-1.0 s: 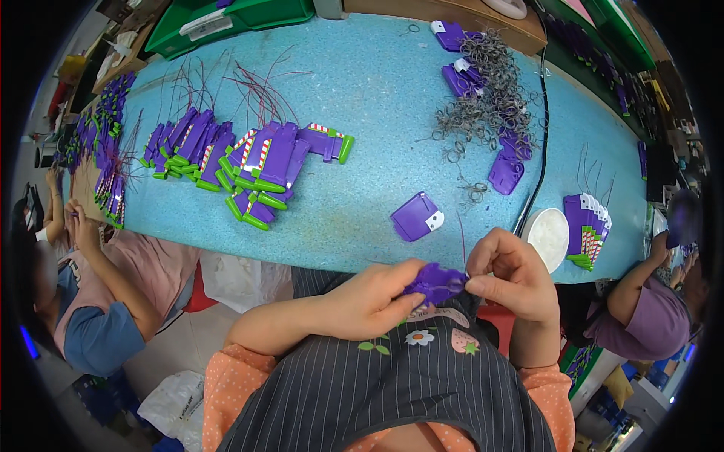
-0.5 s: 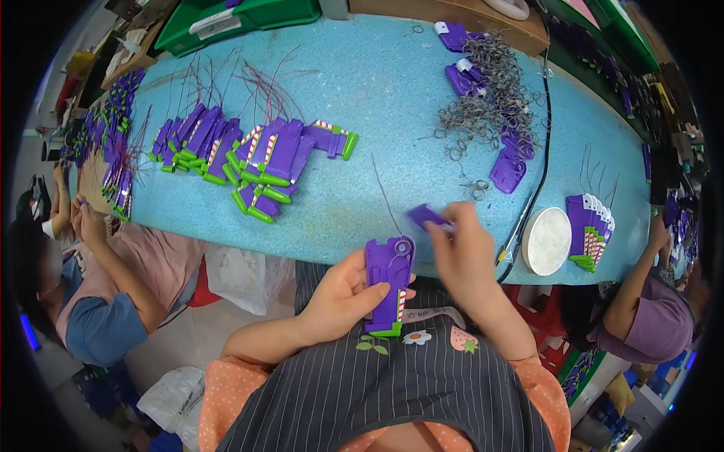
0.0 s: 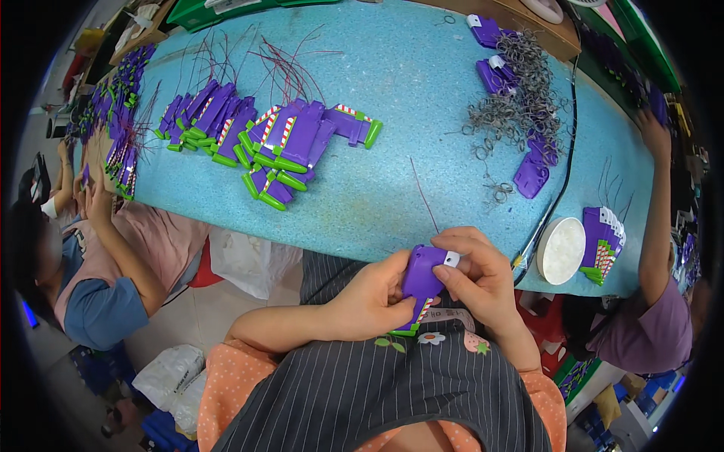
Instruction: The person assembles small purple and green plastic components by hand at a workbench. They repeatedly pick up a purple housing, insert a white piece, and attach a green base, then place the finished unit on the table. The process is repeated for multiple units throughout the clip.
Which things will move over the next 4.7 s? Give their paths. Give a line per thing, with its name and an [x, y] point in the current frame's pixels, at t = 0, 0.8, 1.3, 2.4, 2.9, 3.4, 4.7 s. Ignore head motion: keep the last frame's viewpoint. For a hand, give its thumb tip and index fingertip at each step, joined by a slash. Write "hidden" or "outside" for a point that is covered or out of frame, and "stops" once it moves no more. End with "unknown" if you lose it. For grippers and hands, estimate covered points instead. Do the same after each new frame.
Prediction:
purple toy wing with green tip and red wire: [415, 303] [428, 295] [432, 266] [420, 282] [421, 317] [458, 288] [419, 280]
purple cover plate with white corner: [428, 270] [437, 283] [429, 246] [422, 273] [428, 311] [462, 264] [475, 241]
left hand: [420, 302]/[436, 264] [428, 296]/[433, 276] [423, 248]/[427, 234] [415, 290]/[424, 269] [426, 318]/[435, 302] [452, 287]/[461, 247] [416, 283]/[431, 249]
right hand: [442, 272]/[437, 245] [448, 289]/[459, 280] [437, 289]/[443, 279] [432, 293]/[445, 274] [433, 323]/[446, 309] [454, 283]/[464, 276] [475, 264]/[488, 224]

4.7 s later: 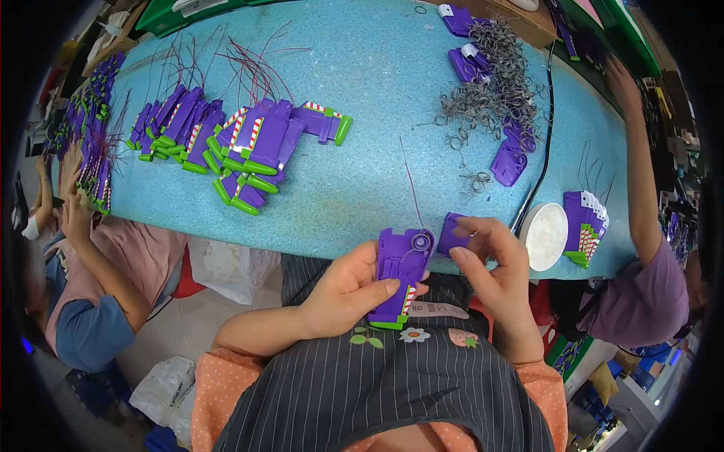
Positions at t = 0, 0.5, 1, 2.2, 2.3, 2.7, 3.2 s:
purple toy wing with green tip and red wire: [399, 277] [399, 287] [400, 305] [434, 285] [436, 267] [433, 265] [436, 287]
purple cover plate with white corner: [455, 234] [470, 280] [410, 273] [435, 275] [418, 242] [417, 238] [442, 280]
left hand: [397, 281]/[410, 244] [398, 293]/[413, 260] [400, 306]/[416, 267] [429, 285]/[438, 266] [414, 254]/[418, 230] [424, 253]/[427, 238] [434, 288]/[446, 269]
right hand: [456, 257]/[467, 215] [478, 285]/[485, 266] [422, 273]/[416, 247] [449, 288]/[462, 267] [446, 292]/[455, 269] [432, 289]/[435, 279] [463, 289]/[480, 242]

